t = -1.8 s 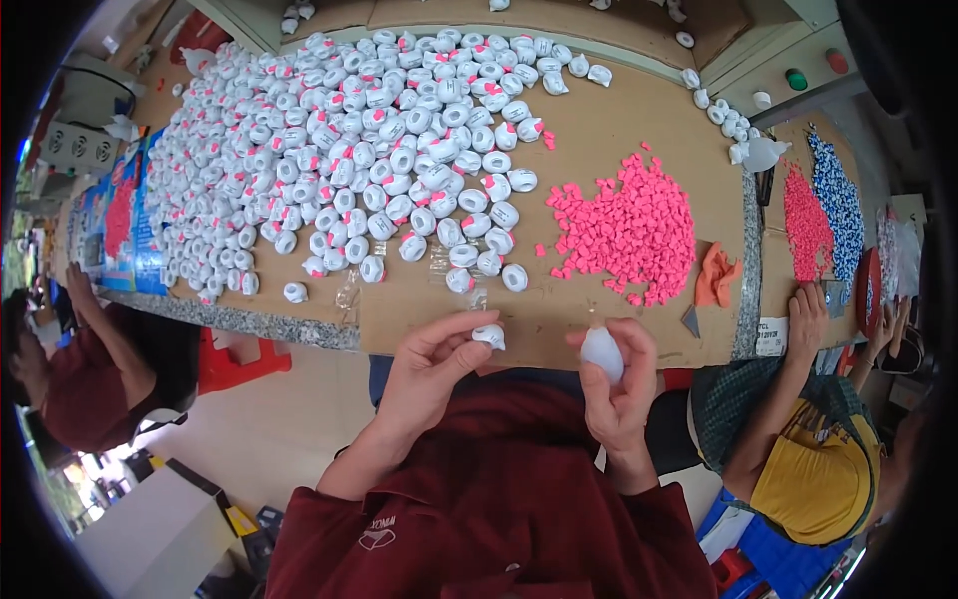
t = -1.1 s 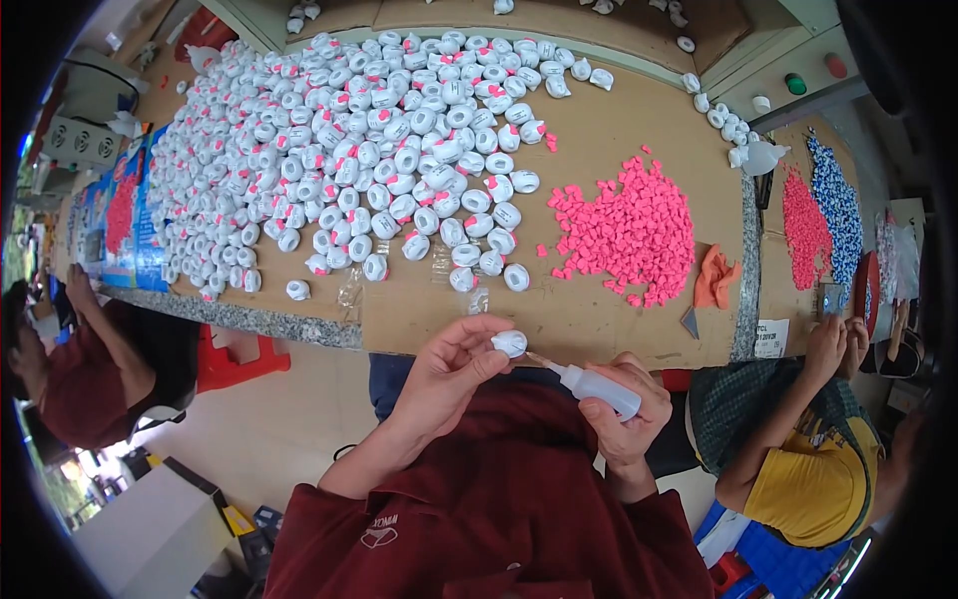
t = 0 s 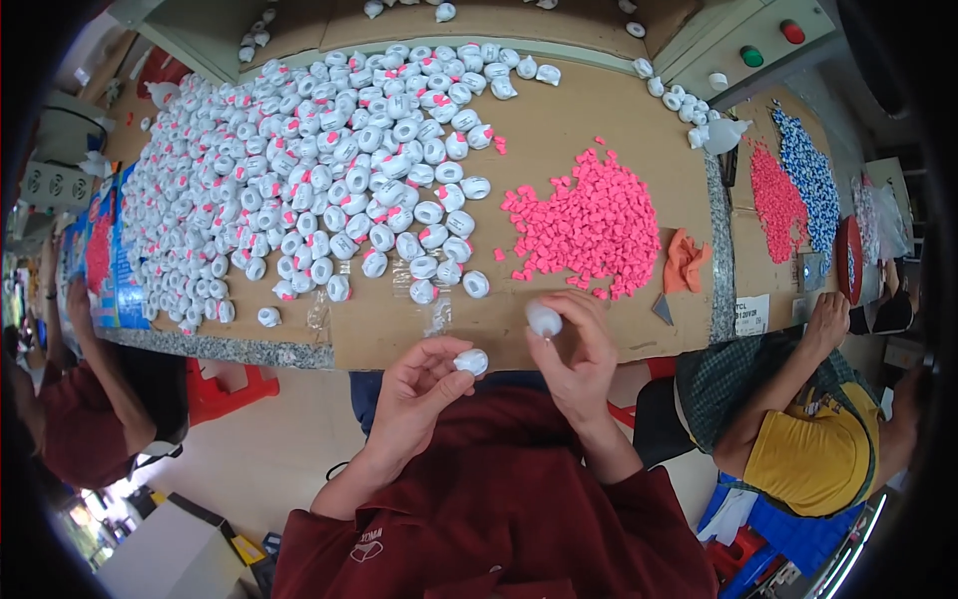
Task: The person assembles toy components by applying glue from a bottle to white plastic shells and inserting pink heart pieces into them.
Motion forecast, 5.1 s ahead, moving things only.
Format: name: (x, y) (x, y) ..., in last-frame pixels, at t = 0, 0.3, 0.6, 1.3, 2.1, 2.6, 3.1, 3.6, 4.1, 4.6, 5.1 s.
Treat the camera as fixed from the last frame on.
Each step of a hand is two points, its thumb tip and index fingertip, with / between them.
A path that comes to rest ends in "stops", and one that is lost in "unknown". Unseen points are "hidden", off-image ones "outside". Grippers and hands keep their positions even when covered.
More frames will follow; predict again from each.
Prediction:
translucent glue bottle: (543, 317) (520, 309) (520, 309) (520, 309) (520, 309) (523, 313) (521, 315) (543, 322) (576, 346) (544, 334) (590, 386)
white plastic shell: (472, 361) (474, 365) (491, 363) (509, 366) (505, 370) hidden hidden hidden hidden hidden hidden
white plastic shell: hidden hidden hidden hidden hidden hidden hidden hidden (495, 344) (509, 360) (491, 340)
white plastic shell: hidden hidden hidden hidden hidden hidden hidden hidden (458, 354) (472, 373) (463, 384)
pink heart piece: hidden hidden (594, 298) (539, 359) (517, 368) hidden hidden hidden hidden hidden hidden
left hand: (466, 379)/(465, 346) (468, 378)/(467, 348) (482, 376)/(482, 345) (502, 380)/(503, 351) (500, 382)/(509, 358) (471, 163)/(479, 145) (571, 104)/(555, 83) (561, 102)/(561, 115) (505, 363)/(498, 325) (501, 363)/(514, 339) (474, 353)/(482, 320)
right hand: (535, 334)/(547, 302) (580, 321)/(594, 299) (597, 306)/(608, 293) (548, 365)/(555, 353) (526, 370)/(530, 361) (513, 330)/(530, 297) (510, 326)/(527, 301) (529, 328)/(547, 304) (561, 355)/(570, 319) (529, 347)/(543, 310) (567, 394)/(584, 356)

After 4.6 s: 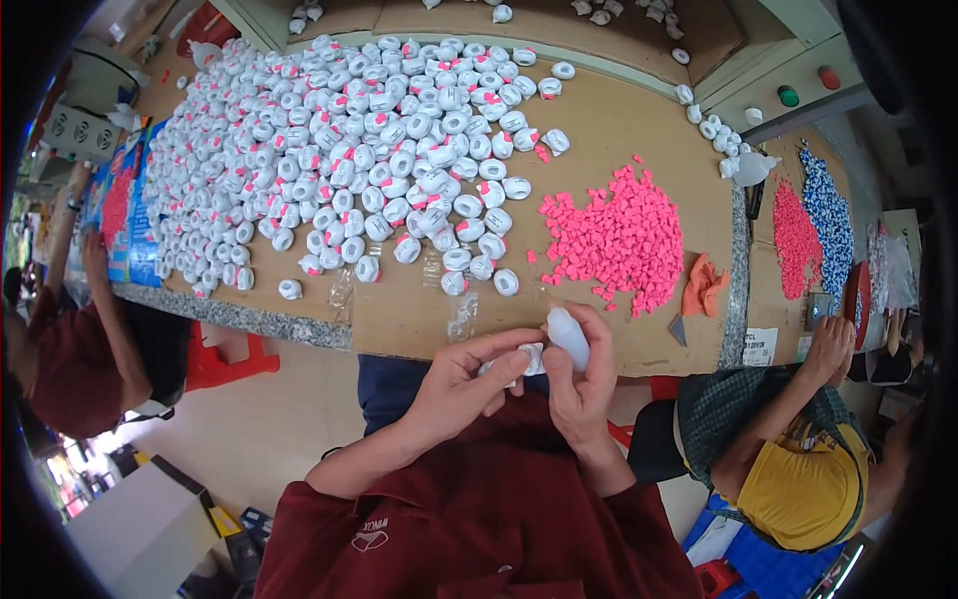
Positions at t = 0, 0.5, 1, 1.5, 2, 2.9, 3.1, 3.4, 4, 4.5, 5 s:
translucent glue bottle: (567, 337) (606, 393) (602, 388) (560, 319) (553, 316) (553, 316) (553, 316) (553, 316) (593, 363) (592, 398) (585, 396)
white plastic shell: (528, 359) (514, 338) (510, 336) (502, 345) (516, 354) (535, 371) (534, 368) (506, 322) (523, 305) stops
white plastic shell: (489, 368) (479, 379) (469, 386) (465, 363) (476, 368) (489, 377) (487, 371) (463, 340) (492, 338) (500, 338) (500, 335)
pink heart piece: hidden hidden hidden hidden hidden (545, 376) (544, 372) (515, 322) hidden hidden hidden
left hand: (520, 362)/(534, 340) (495, 350)/(506, 317) (495, 349)/(503, 318) (489, 358)/(496, 326) (499, 366)/(507, 335) (528, 384)/(531, 356) (526, 382)/(536, 355) (499, 333)/(497, 309) (488, 357)/(490, 311) (492, 355)/(497, 321) (496, 352)/(492, 317)
right hand: (549, 349)/(566, 315) (581, 399)/(601, 364) (579, 393)/(595, 362) (544, 333)/(562, 306) (614, 317)/(617, 309) (551, 377)/(558, 362) (547, 373)/(552, 363) (548, 357)/(566, 334) (573, 372)/(598, 339) (560, 413)/(585, 368) (559, 407)/(577, 367)

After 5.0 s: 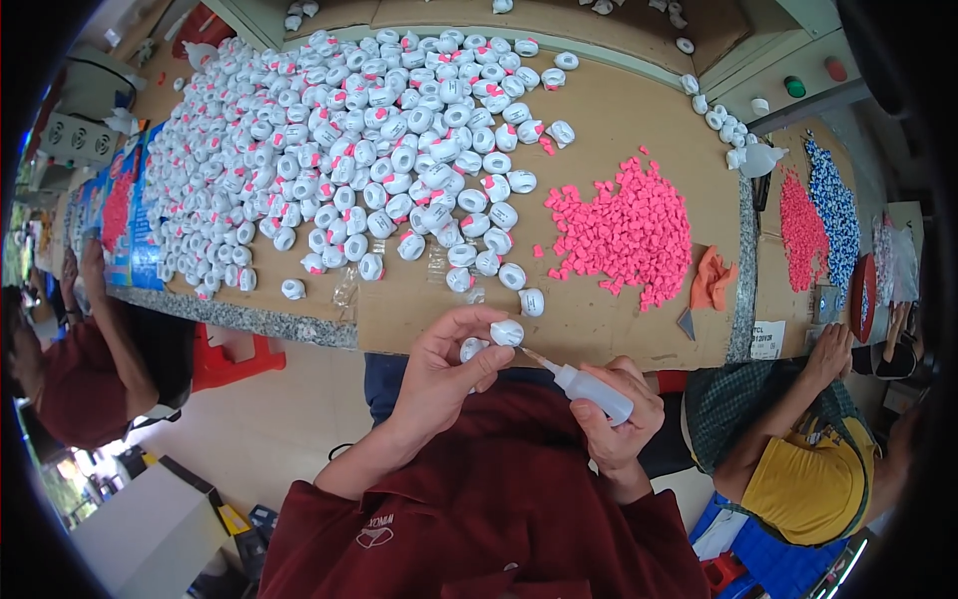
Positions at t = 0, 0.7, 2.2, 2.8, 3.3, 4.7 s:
translucent glue bottle: (594, 394) (589, 333) (559, 307) (563, 307) (563, 307) (597, 336)
white plastic shell: (507, 332) (505, 338) (506, 351) (525, 355) (543, 362) (475, 279)
white plastic shell: (473, 350) (471, 353) (467, 366) (484, 366) (490, 371) (475, 337)
pink heart piece: hidden hidden hidden hidden (558, 361) (480, 283)
left hand: (503, 350)/(500, 314) (503, 355)/(498, 317) (501, 370)/(502, 330) (518, 371)/(520, 336) (538, 383)/(532, 354) (464, 333)/(490, 311)
right hand: (567, 405)/(585, 364) (571, 346)/(596, 314) (561, 327)/(582, 304) (618, 307)/(621, 299) (563, 372)/(570, 361) (574, 345)/(603, 318)

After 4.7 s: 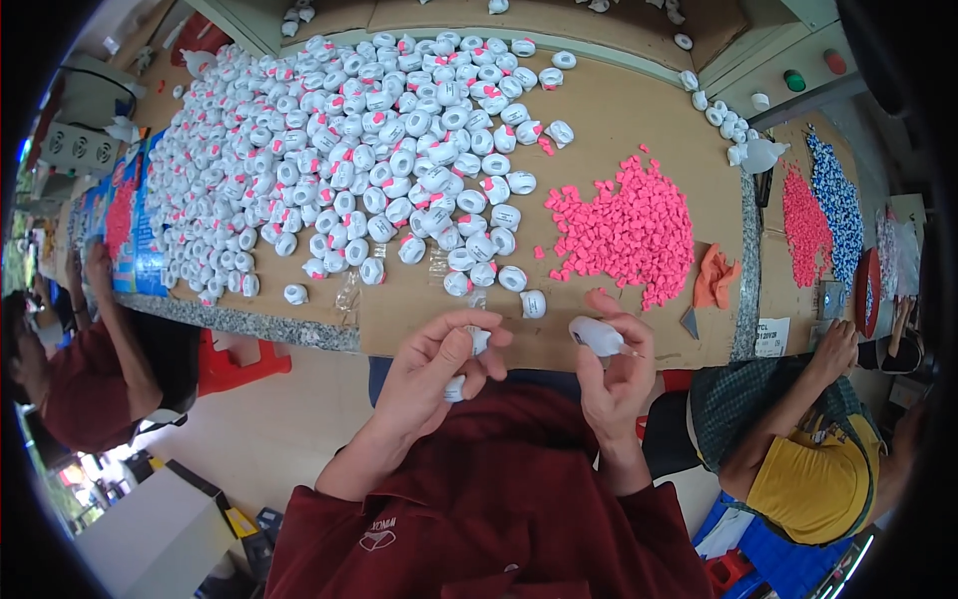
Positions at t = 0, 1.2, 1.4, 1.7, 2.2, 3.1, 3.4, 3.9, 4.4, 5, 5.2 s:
translucent glue bottle: (597, 337) (599, 393) (597, 392) (602, 389) (611, 384) (565, 312) (565, 312) (565, 312) (565, 312) (573, 347) (540, 313)
white plastic shell: (533, 304) (533, 304) (533, 304) (533, 304) (533, 304) (533, 304) (533, 304) (533, 304) (533, 304) (533, 304) (531, 272)
white plastic shell: (476, 340) (504, 341) (507, 341) (506, 341) (508, 342) (515, 353) (532, 357) (541, 372) (478, 271) stops
white plastic shell: (454, 389) hidden hidden hidden hidden hidden hidden hidden hidden (468, 322) (448, 293)
pink heart piece: hidden hidden hidden hidden hidden hidden (567, 355) (551, 376) (491, 262) (484, 281) (484, 281)
left hand: (464, 336)/(490, 313) (507, 356)/(502, 318) (509, 359)/(502, 328) (508, 358)/(503, 325) (508, 359)/(504, 326) (509, 367)/(519, 335) (526, 372)/(529, 339) (531, 384)/(539, 359) (488, 302)/(468, 257) (450, 307)/(476, 298) (425, 282)/(456, 275)
right hand: (575, 346)/(603, 319) (569, 406)/(589, 361) (565, 400)/(586, 361) unknown

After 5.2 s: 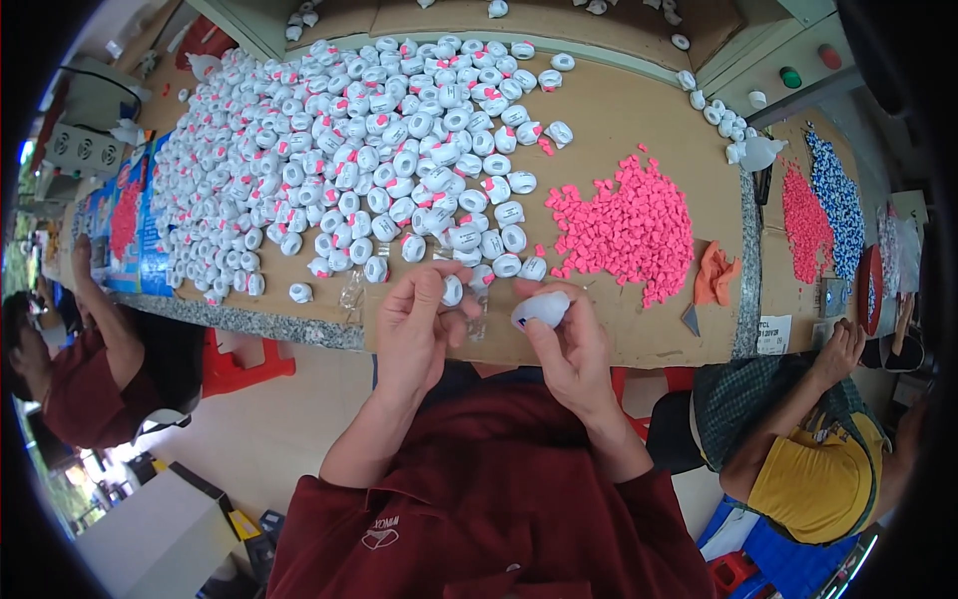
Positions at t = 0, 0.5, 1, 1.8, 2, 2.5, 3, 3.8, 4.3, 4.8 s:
translucent glue bottle: (542, 310) (596, 375) (587, 373) (595, 331) (559, 308) (550, 306) (550, 306) (550, 306) (550, 306) (574, 317)
white plastic shell: (451, 291) (498, 326) (501, 327) (499, 342) (502, 343) (510, 349) (521, 354) (539, 366) (463, 281) hidden
white plastic shell: (558, 133) (558, 133) (558, 133) (558, 133) (558, 133) (558, 133) (558, 133) (558, 133) (558, 133) (542, 195)
pink heart piece: hidden hidden hidden hidden hidden (609, 301) (599, 320) (548, 366) (471, 280) hidden
left hand: (429, 279)/(459, 273) (497, 346)/(500, 302) (502, 346)/(506, 306) (498, 357)/(499, 319) (499, 361)/(502, 328) (507, 365)/(510, 332) (517, 370)/(521, 336) (534, 377)/(551, 348) (473, 308)/(466, 264) (536, 144)/(569, 125)
right hand: (534, 326)/(541, 298) (569, 383)/(587, 348) (564, 380)/(579, 347) (578, 343)/(595, 309) (548, 328)/(565, 297) (612, 296)/(624, 280) (606, 328)/(610, 317) (549, 370)/(556, 361) (554, 352)/(567, 332) (557, 324)/(575, 300)

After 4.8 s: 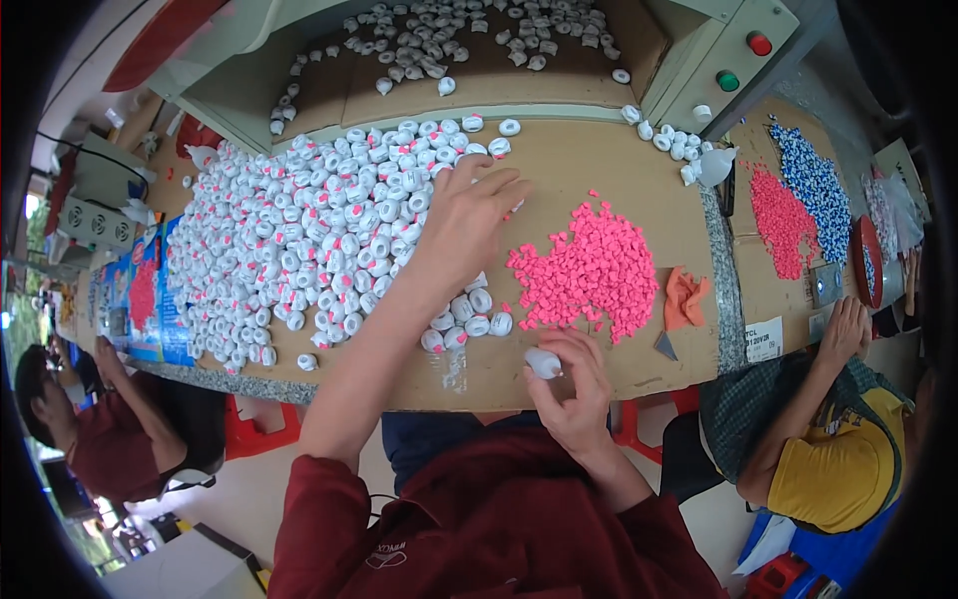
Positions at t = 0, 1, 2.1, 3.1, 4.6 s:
translucent glue bottle: (543, 362) (567, 410) (522, 355) stops
white plastic shell: (503, 256) (486, 376) (481, 397) (523, 405) (509, 398)
left hand: (493, 211)/(519, 188) (482, 389)/(484, 359) (480, 412)/(479, 381) (516, 417)/(521, 395) (511, 409)/(513, 390)
right hand: (533, 370)/(545, 347) (543, 422)/(557, 388) (530, 372)/(545, 344) (536, 410)/(542, 393) (526, 403)/(529, 394)

